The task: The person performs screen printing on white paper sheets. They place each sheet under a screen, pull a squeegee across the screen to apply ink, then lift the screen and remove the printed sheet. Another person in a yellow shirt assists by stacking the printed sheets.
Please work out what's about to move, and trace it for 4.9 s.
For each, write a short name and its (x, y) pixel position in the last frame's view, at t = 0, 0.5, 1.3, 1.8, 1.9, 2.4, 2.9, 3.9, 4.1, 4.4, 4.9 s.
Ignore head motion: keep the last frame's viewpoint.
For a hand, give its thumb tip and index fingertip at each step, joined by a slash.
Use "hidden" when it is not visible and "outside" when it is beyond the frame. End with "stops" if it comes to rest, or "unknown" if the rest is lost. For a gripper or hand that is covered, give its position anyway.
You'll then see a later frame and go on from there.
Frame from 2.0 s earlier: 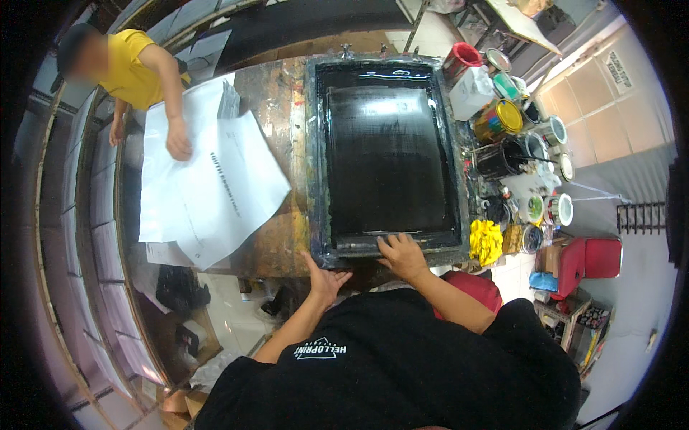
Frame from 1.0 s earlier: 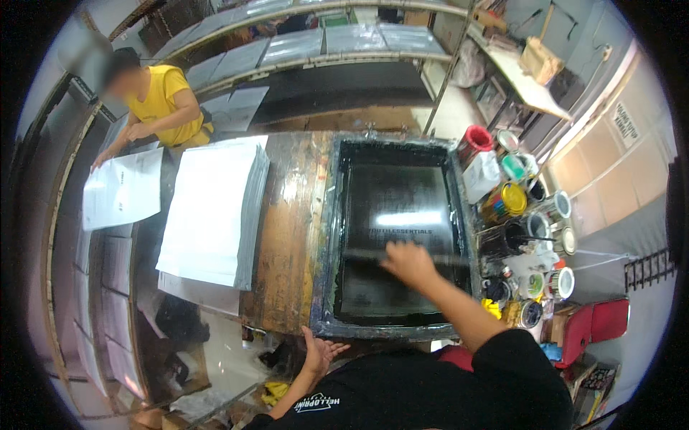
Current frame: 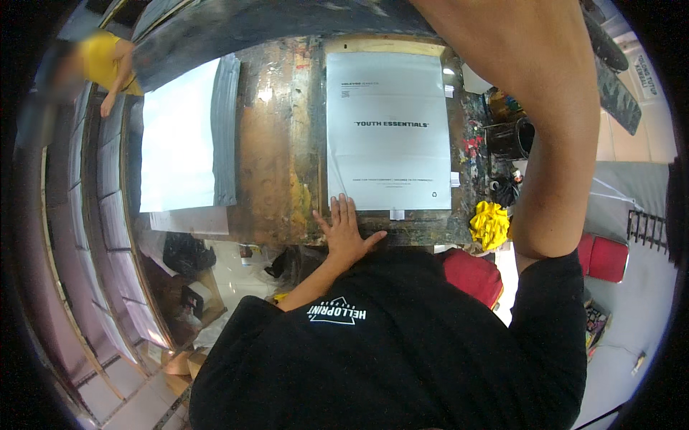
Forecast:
black screen printing frame: (312, 16) (327, 10) (403, 94) (387, 128) (387, 128) (387, 128) (393, 133) (328, 13) (333, 8) (366, 18) (407, 87)
ink-stained squeegee: (605, 45) (527, 86) (446, 133) (398, 209) (396, 178) (386, 46) (408, 210) (603, 34) (596, 24) outside (457, 113)
white sheet: (389, 131) (370, 131) (189, 149) (189, 149) (189, 149) (189, 149) (189, 149) hidden hidden hidden hidden
white sheet: hidden (453, 157) (453, 157) hidden hidden hidden hidden (394, 115) (376, 120) (258, 156) (194, 178)
left hand: (383, 233)/(347, 199) (290, 185)/(281, 164) (242, 259)/(287, 165) (298, 215)/(326, 226) (298, 221)/(321, 232) (292, 237)/(320, 238) (265, 239)/(321, 231) (388, 164)/(368, 135) (304, 177)/(289, 153) (169, 193)/(161, 170) (271, 263)/(284, 169)
right hand: outside outside (394, 123)/(414, 87) (384, 222)/(381, 200) (382, 194)/(378, 170) (364, 50)/(371, 43) (384, 213)/(401, 192) outside outside outside (402, 103)/(425, 44)

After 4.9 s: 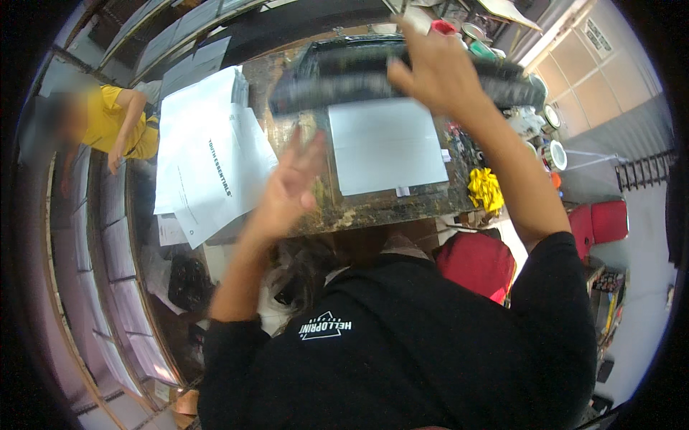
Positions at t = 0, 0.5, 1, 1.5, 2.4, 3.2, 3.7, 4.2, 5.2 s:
black screen printing frame: (393, 75) (380, 125) (380, 125) (385, 116) (361, 24) (344, 26) (387, 47) (365, 25) (379, 38)
ink-stained squeegee: (431, 62) (400, 190) (369, 61) (406, 159) outside outside (417, 12) outside (414, 8)
white sheet: (386, 142) hidden hidden hidden (381, 128) (328, 128) (208, 180) (211, 186) (211, 186)
left hand: (306, 193)/(309, 130) (309, 214)/(335, 228) (307, 226)/(334, 232) (296, 214)/(336, 213) (390, 211)/(352, 186) (266, 171)/(257, 148) (146, 209)/(139, 190) (222, 169)/(213, 159) (373, 188)/(376, 183)
right hand: (395, 60)/(402, 27) (388, 205)/(385, 184) (349, 64)/(354, 60) (383, 168)/(394, 153) outside outside (399, 13)/outside outside outside/(408, 4)

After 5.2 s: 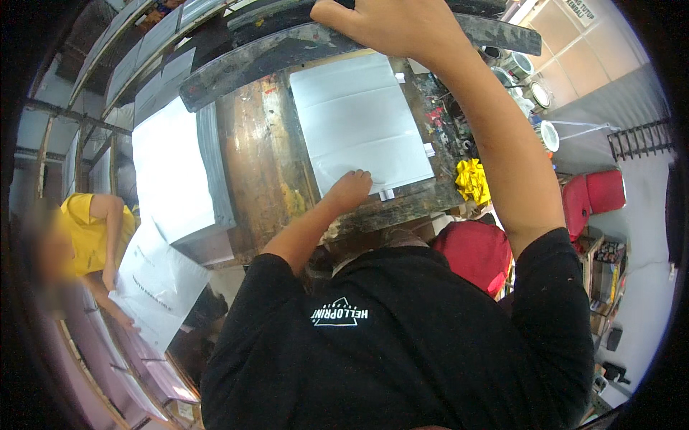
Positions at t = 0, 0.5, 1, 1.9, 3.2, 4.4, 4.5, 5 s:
black screen printing frame: (339, 38) (326, 38) (322, 33) (360, 124) (360, 118) (327, 37) (339, 45) (356, 59)
ink-stained squeegee: (366, 5) (361, 6) (381, 115) (389, 197) (398, 181) outside (379, 6) (387, 31)
white sheet: (360, 125) (364, 124) (369, 124) hidden hidden (364, 111) (351, 118) (206, 187)
left hand: (359, 190)/(361, 185) (376, 195)/(368, 166) (396, 215)/(384, 175) (296, 228)/(331, 230) (272, 232)/(323, 216) (353, 165)/(331, 150) (309, 170)/(296, 156) (140, 232)/(133, 222)
right hand: (326, 1)/(360, 0) (323, 2)/(353, 0) (321, 1)/outside (374, 214)/(371, 195) (374, 193)/(383, 177) outside (328, 2)/(369, 1) (337, 35)/(360, 12)

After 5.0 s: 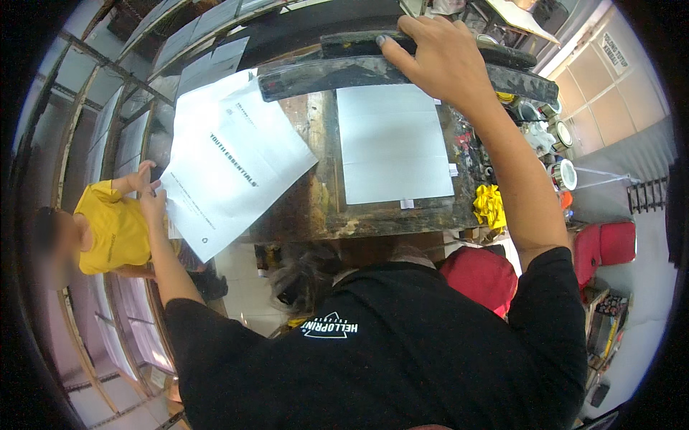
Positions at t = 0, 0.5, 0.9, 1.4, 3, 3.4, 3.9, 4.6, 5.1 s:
black screen printing frame: (398, 73) (393, 117) (394, 141) (394, 141) (376, 48) (370, 29) (385, 41) (390, 57) (382, 51)
ink-stained squeegee: (428, 48) (422, 140) (410, 210) (391, 106) (493, 26) (489, 7) (421, 9) (425, 29) (418, 20)
white sheet: (237, 167) (209, 192) (209, 192) (209, 192) hidden hidden hidden hidden hidden
white sheet: (394, 143) (394, 143) hidden hidden (392, 136) (394, 112) (275, 126) (156, 167) (156, 167)
left hand: (163, 191)/(158, 181) (274, 184)/(338, 173) (318, 215)/(352, 228) (320, 227)/(348, 243) (392, 227)/(360, 200) (392, 180)/(371, 159) (210, 185)/(198, 165) (159, 208)/(149, 207) (289, 159)/(284, 153)
right hand: (388, 45)/(408, 29) (395, 144)/(408, 122) (395, 223)/(395, 207) (374, 116)/(375, 101) (392, 11)/(427, 22) outside (384, 8)/outside (395, 31)/(414, 24) (399, 16)/(417, 8)

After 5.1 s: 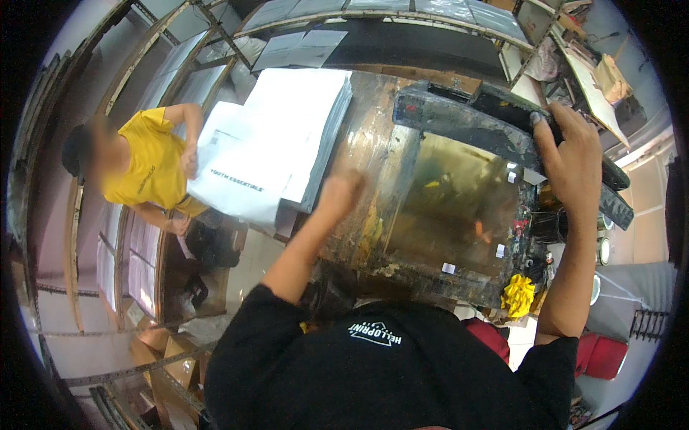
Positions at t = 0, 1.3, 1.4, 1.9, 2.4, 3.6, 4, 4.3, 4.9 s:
black screen printing frame: (506, 140) (500, 137) (500, 135) (511, 129) (514, 123) (529, 117) (527, 126) (530, 120) (522, 125)
ink-stained squeegee: (551, 129) (547, 122) (547, 121) (556, 116) (557, 109) (566, 100) (563, 105) (511, 74) (499, 77)
thin bunch of white sheets: (296, 118) (283, 127) (282, 127) (277, 123) (275, 122) (452, 196) stops
left hand: (361, 182)/(358, 174) (317, 136)/(305, 133) (314, 134)/(305, 131) (307, 130)/(304, 132) (301, 121)/(297, 121) (498, 210)/(494, 208) (482, 200)/(466, 183) (418, 192)/(396, 177) (421, 190)/(398, 174)
right hand: (539, 119)/(553, 113) (541, 118)/(555, 103) (541, 116)/(555, 103) (538, 105)/(552, 103) (541, 96)/(553, 92) (549, 82)/(564, 108) (542, 84)/(557, 110) (546, 90)/(557, 106) (544, 101)/(556, 110)

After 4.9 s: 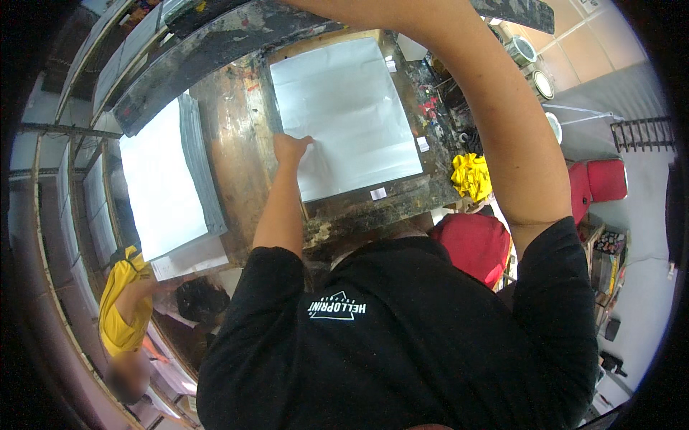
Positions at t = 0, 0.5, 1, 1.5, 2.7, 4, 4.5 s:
black screen printing frame: (285, 21) (283, 25) (289, 33) (290, 24) (329, 63) (347, 116) (379, 113)
ink-stained squeegee: (199, 11) (198, 16) (201, 24) (221, 5) (367, 25) (385, 188) (416, 134)
thin bunch of white sheets: (344, 118) (346, 118) (345, 125) (350, 125) (347, 148) stops
left hand: (311, 137)/(282, 138) (299, 126)/(287, 137) (300, 134)/(291, 142) (300, 133)/(292, 141) (266, 175)/(277, 135) (284, 238)/(322, 224) (328, 241)/(295, 200)
right hand: outside outside outside outside (309, 47)/(332, 7) (368, 203)/(365, 183) (320, 166)/(346, 142)

